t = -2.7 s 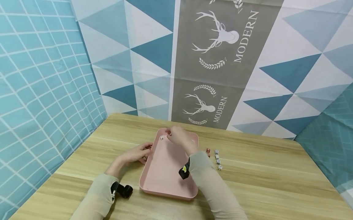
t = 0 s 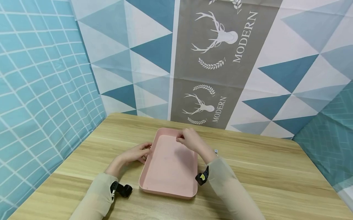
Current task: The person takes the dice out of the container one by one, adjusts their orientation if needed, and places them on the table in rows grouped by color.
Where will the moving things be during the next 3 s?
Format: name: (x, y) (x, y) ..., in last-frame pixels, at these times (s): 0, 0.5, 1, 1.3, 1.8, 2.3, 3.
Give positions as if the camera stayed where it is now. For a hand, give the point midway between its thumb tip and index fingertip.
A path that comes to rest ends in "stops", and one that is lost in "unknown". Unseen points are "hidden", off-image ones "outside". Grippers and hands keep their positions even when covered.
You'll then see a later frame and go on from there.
white die: hidden hidden hidden (200, 153) (209, 160) (215, 172) hidden
right hand: (174, 141) (179, 146) (188, 151) (195, 155) (206, 163) (214, 174) (215, 177)

